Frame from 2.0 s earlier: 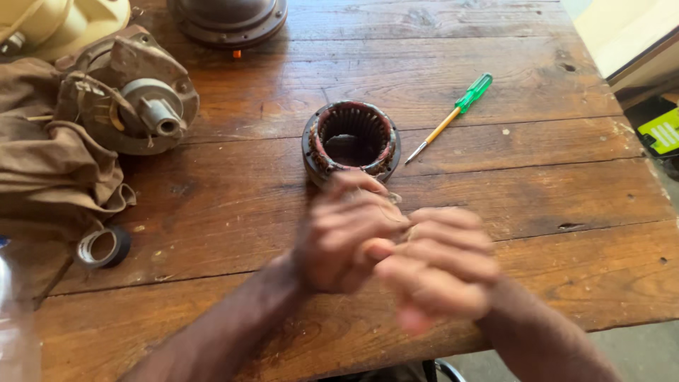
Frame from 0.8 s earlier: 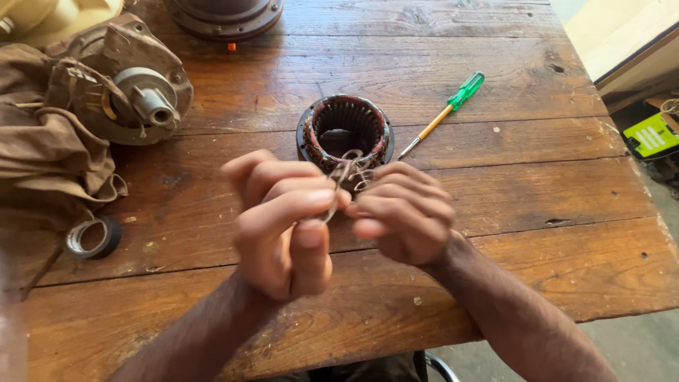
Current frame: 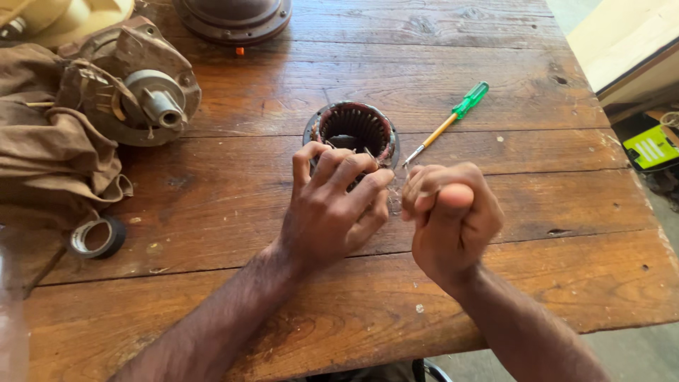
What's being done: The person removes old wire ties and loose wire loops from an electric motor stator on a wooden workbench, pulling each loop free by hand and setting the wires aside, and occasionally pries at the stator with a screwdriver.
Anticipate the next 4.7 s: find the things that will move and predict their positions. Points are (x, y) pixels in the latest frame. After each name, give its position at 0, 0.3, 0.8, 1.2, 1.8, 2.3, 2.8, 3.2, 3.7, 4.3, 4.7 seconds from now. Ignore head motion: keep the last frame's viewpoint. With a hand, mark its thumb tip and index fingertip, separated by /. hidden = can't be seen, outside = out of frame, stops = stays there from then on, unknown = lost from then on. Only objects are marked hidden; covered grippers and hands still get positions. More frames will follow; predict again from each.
thin kinked wire tie: (393, 189) (388, 189) (476, 176) (479, 167) (484, 153) stops
left hand: (382, 194)/(380, 180) (368, 155)/(355, 154) (304, 121)/(305, 124) (354, 181)/(355, 160) (360, 160)/(355, 154) (352, 159)/(348, 157) (352, 157)/(350, 149) (353, 158)/(351, 150) (356, 160)/(353, 152) (352, 157)/(353, 151) (343, 149)/(351, 147)
right hand: (430, 192)/(408, 196) (413, 190)/(410, 199) (660, 144)/(593, 130) (572, 75)/(588, 72) (370, 174)/(381, 147) (399, 141)/(402, 138) (360, 185)/(357, 169) (359, 182)/(361, 172) (361, 181)/(363, 169) (360, 180)/(361, 168) (363, 180)/(359, 163)

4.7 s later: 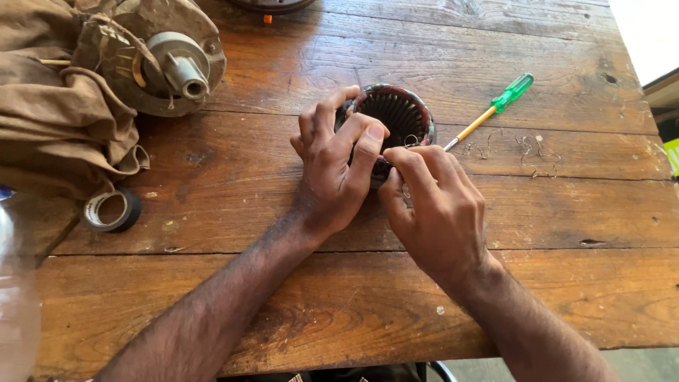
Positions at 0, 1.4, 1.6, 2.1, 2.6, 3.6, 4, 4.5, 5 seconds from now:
green-handled screwdriver: (487, 115) (487, 115) (487, 115) (490, 120) (549, 71) outside (569, 173) (522, 164) (518, 125)
left hand: (375, 134)/(381, 133) (378, 125)/(372, 122) (384, 135)/(374, 122) (398, 181)/(395, 163) (395, 184)/(392, 168) (408, 188)/(395, 164) (408, 187)/(386, 145) (413, 188)/(392, 146) (414, 188)/(394, 145)
right hand: (394, 170)/(392, 152) (391, 170)/(389, 155) (460, 115)/(466, 109) (469, 124)/(497, 94) (534, 80)/(546, 65) (626, 112)/(639, 93) (522, 189)/(506, 155) (508, 180)/(510, 148) (515, 131)/(504, 123)

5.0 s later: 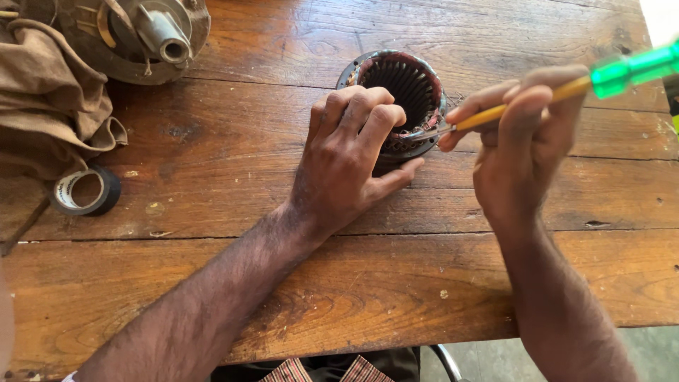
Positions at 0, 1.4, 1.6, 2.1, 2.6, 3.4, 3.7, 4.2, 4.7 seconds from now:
green-handled screwdriver: (568, 90) (543, 57) (541, 53) (569, 71) (500, 23) (594, 111) (568, 116) (564, 117) (545, 66)
right hand: (538, 102)/(522, 94) (526, 56)/(492, 94) (518, 39)/(488, 95) (509, 48)/(504, 105) (455, 15)/(453, 61) (567, 75)/(529, 111) (534, 90)/(510, 116) (516, 97)/(501, 109) (512, 50)/(489, 95)

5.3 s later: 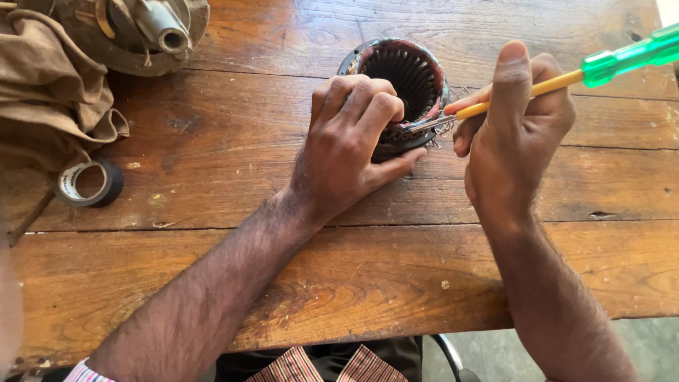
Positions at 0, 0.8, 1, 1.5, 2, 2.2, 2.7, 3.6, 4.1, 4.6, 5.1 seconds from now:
green-handled screwdriver: (562, 81) (531, 42) (497, 12) (534, 29) (553, 70) (558, 98) (562, 107) (536, 200) (627, 199) (605, 119) (487, 63)
left hand: (421, 156)/(396, 114) (421, 151)/(399, 108) (423, 152)/(398, 108) (422, 155)/(399, 110) (423, 155)/(400, 109) (421, 155)/(401, 110) (424, 153)/(402, 107) (431, 157)/(402, 109) (417, 149)/(403, 103) (393, 131)/(379, 106) (383, 117)/(376, 119)
right hand: (520, 58)/(497, 101) (475, 27)/(459, 58) (450, 4)/(438, 40) (479, 20)/(458, 66) (489, 53)/(468, 88) (494, 64)/(468, 101) (495, 80)/(471, 113) (450, 133)/(444, 147) (617, 78)/(565, 94) (562, 50)/(540, 83) (481, 84)/(500, 65)

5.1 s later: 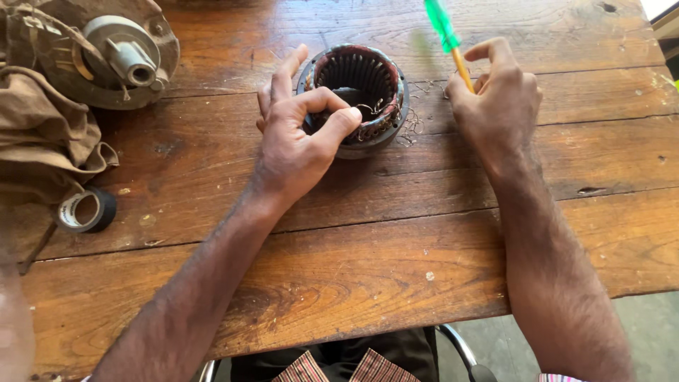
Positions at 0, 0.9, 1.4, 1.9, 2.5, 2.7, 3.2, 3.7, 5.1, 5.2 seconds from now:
long crinkled pale tie cord: hidden hidden hidden hidden (375, 127) (374, 128) (369, 127) (371, 144) (374, 139) (378, 132)
left hand: (355, 120)/(350, 123) (361, 114)/(354, 114) (361, 112)/(354, 111) (345, 135)/(337, 123) (372, 147)/(362, 134) (374, 142)/(363, 133) (366, 139)/(358, 141) (360, 154)/(365, 140) (368, 146)/(370, 134) (362, 146)/(365, 138)
right hand: (457, 76)/(473, 55) (362, 140)/(371, 133) (368, 137)/(374, 131) (369, 140)/(378, 131) (386, 134)/(378, 140) (383, 138)/(378, 141) (371, 147)/(373, 126) (380, 152)/(382, 151) (384, 159)/(376, 138) (371, 164)/(377, 130)

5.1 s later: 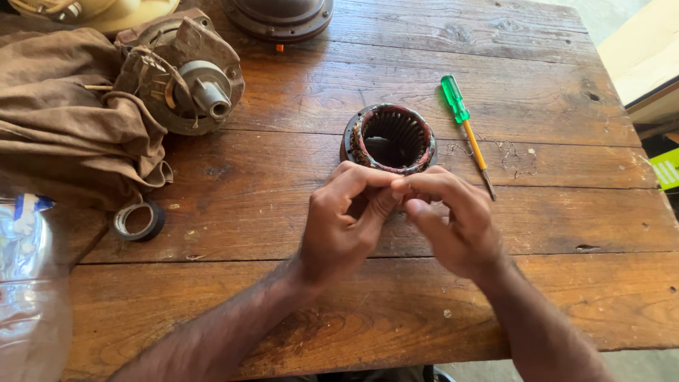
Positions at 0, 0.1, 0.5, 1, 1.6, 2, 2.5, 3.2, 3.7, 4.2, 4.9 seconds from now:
long crinkled pale tie cord: (403, 188) (408, 183) (387, 177) (414, 190) (400, 183) (410, 217) (400, 203) (379, 172) (406, 232) (405, 227) (409, 236)
left hand: (399, 193)/(401, 184) (395, 193)/(397, 186) (390, 193)/(392, 186) (411, 216)/(419, 206) (389, 202)/(392, 150) (385, 204)/(408, 177) (423, 249)/(427, 235) (376, 207)/(381, 180) (398, 214)/(410, 197) (391, 275)/(401, 266) (357, 206)/(382, 190)
right hand: (408, 206)/(403, 187) (396, 209)/(407, 180) (389, 203)/(397, 187) (433, 201)/(423, 194) (421, 191)/(407, 181) (408, 272)/(409, 242) (506, 227)/(486, 199) (388, 211)/(389, 202) (405, 285)/(418, 273) (447, 202)/(455, 190) (389, 312)/(394, 283)

